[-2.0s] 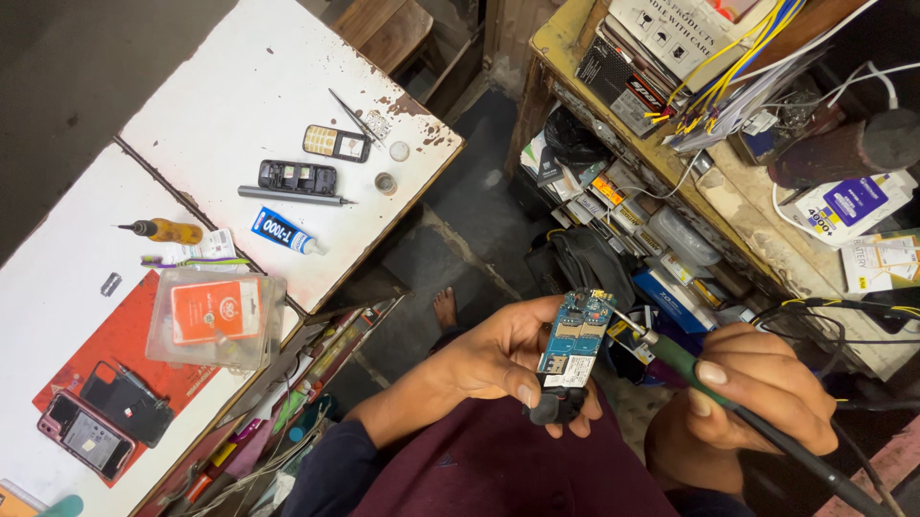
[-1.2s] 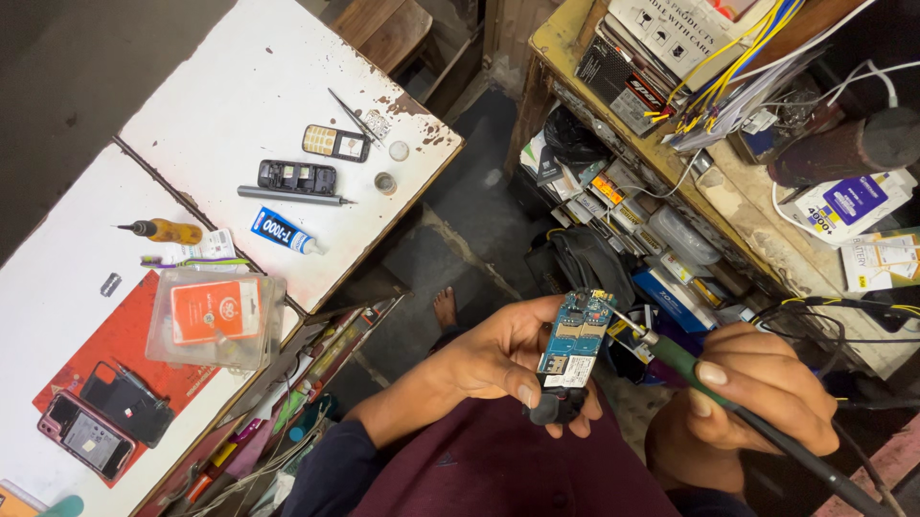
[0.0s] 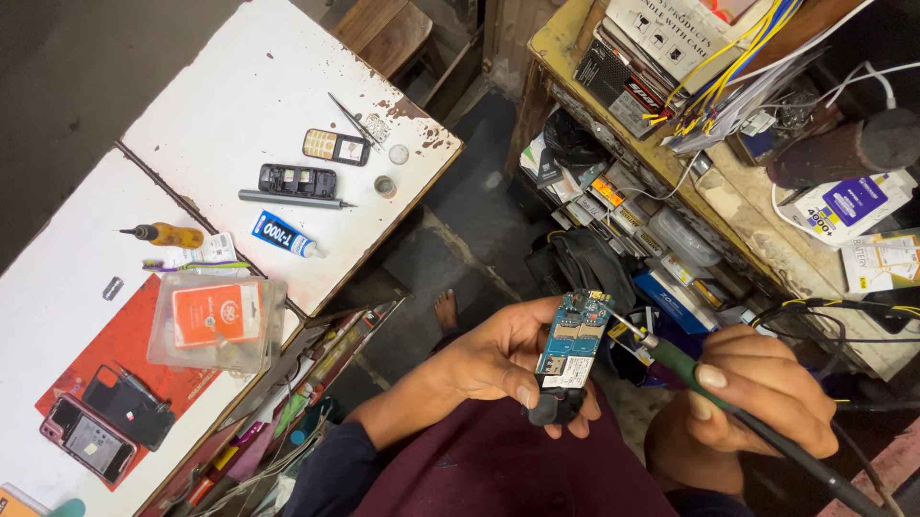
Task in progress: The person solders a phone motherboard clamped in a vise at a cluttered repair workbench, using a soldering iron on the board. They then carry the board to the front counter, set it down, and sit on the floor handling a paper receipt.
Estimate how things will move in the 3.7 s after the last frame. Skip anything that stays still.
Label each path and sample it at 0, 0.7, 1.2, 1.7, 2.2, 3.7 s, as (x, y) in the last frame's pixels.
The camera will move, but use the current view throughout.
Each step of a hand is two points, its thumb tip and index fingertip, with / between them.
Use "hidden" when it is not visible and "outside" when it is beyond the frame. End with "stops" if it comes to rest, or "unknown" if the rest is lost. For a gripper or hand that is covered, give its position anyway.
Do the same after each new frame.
green-handled soldering iron: (723, 398) (722, 397) (722, 398) (719, 398) (720, 396) (762, 405)
right hand: (693, 396)/(725, 364) (690, 393)/(719, 363) (692, 394)/(723, 364) (689, 395)/(720, 364) (689, 392)/(719, 363) (735, 400)/(765, 376)

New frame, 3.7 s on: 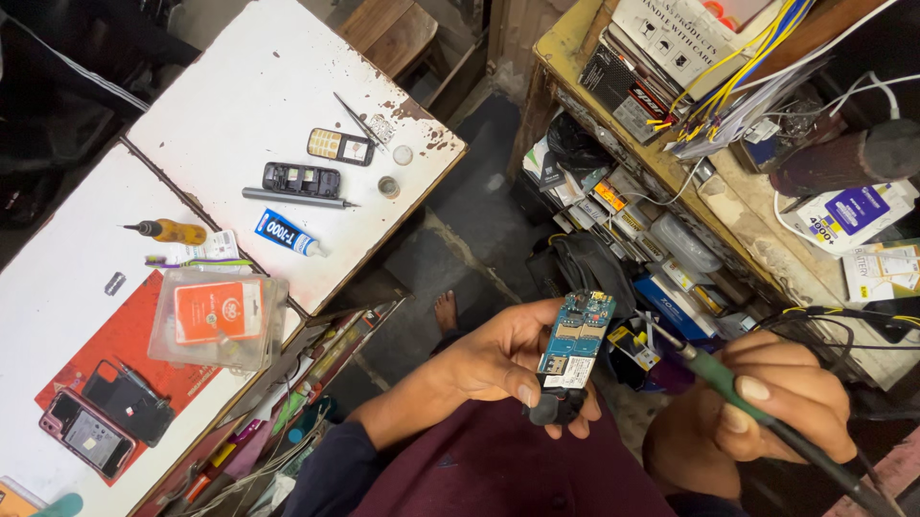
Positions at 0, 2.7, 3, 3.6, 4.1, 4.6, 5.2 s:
blue phone motherboard: (571, 355) (444, 362) (431, 345) (361, 367) (376, 386) (327, 293) (337, 265)
black keypad phone housing: (302, 180) (302, 180) (302, 180) (302, 180) (333, 165) (316, 237) (333, 262)
left hand: (528, 389)/(594, 328) (462, 364)/(438, 360) (443, 353)/(419, 342) (379, 360)/(362, 362) (391, 378)/(370, 378) (354, 294)/(333, 295) (365, 265)/(340, 268)
right hand: (735, 407)/(765, 383) (884, 107)/(892, 109) (552, 307)/(546, 299) (435, 235)/(433, 226) (380, 159)/(373, 132) (364, 227)/(359, 217) (387, 269)/(359, 246)

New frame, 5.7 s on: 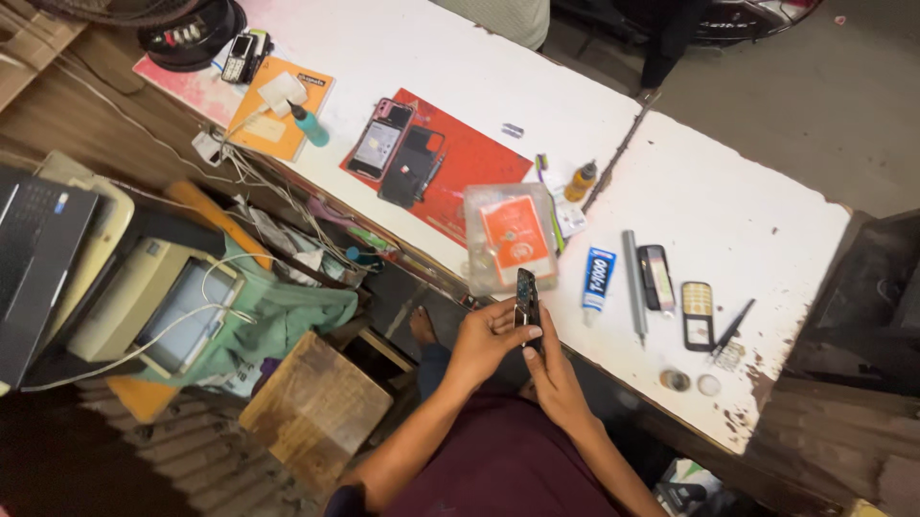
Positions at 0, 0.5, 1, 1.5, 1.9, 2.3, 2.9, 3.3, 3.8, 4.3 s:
blue phone motherboard: (525, 299) (440, 240) (402, 186) (386, 151) (381, 143) (381, 146) (379, 151) (377, 150) (363, 141) (347, 136)
black keypad phone housing: (533, 307) (452, 251) (409, 196) (389, 158) (382, 151) (382, 153) (378, 157) (377, 157) (362, 147) (346, 141)
clear plastic box with orange card: (512, 237) (512, 237) (510, 253) (508, 246) (539, 258) (554, 267) (561, 276) stops
opened pink smartphone: (379, 138) (379, 138) (379, 138) (379, 138) (379, 138) (387, 129) (388, 132) (387, 132) (369, 124) (356, 121)
dark phone back cover: (411, 167) (411, 167) (411, 167) (411, 167) (415, 161) (415, 161) (419, 164) (419, 163) (400, 146) (383, 138)
small metal screwdriver: (430, 177) (430, 177) (430, 177) (430, 177) (430, 177) (429, 178) (468, 183) (464, 177) (459, 179) (463, 195)
left hand: (534, 330)/(531, 298) (456, 289)/(468, 250) (419, 232)/(413, 196) (399, 182)/(379, 170) (439, 207)/(391, 153) (427, 207)/(395, 158) (438, 213)/(434, 183) (440, 213)/(436, 179) (415, 191)/(412, 161) (407, 184)/(402, 157)
right hand: (529, 350)/(544, 308) (460, 313)/(484, 282) (515, 296)/(563, 274) (462, 280)/(516, 240) (494, 291)/(549, 254) (508, 303)/(561, 265) (502, 288)/(545, 250) (473, 185)/(477, 166) (471, 187)/(474, 176) (483, 213)/(480, 194)

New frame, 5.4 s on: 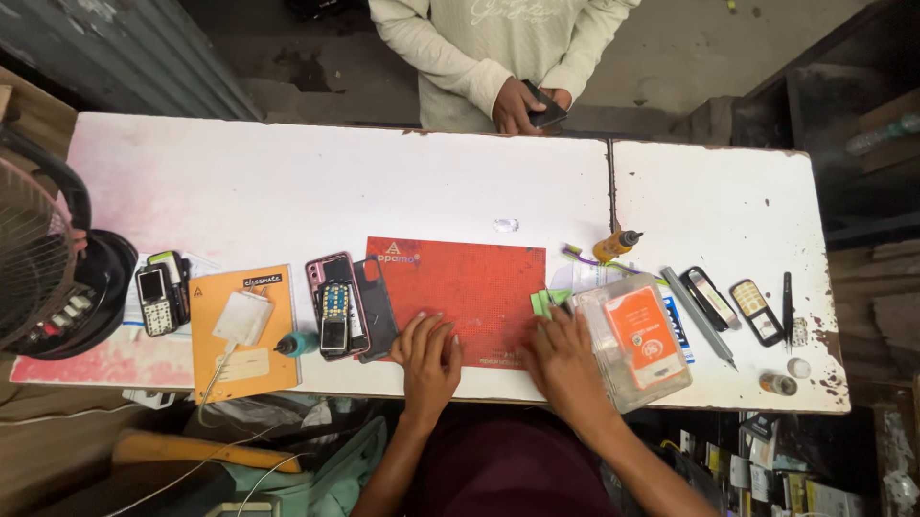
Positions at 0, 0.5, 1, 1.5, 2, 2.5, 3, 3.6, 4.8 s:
glossy blue smartphone: (543, 106) (543, 106) (543, 106) (543, 106) (458, 313) (420, 374) (418, 373) (422, 377) (447, 324)
left hand: (456, 341)/(449, 325) (452, 341)/(447, 327) (445, 337)/(440, 321) (434, 297)/(416, 282) (435, 295)/(434, 280) (427, 319)/(462, 305) (423, 314)/(468, 306) (428, 312)/(475, 305) (424, 296)/(432, 280)
right hand: (524, 353)/(530, 333) (508, 394)/(503, 386) (501, 388)/(497, 381) (511, 379)/(504, 371) (515, 378)/(508, 372) stops

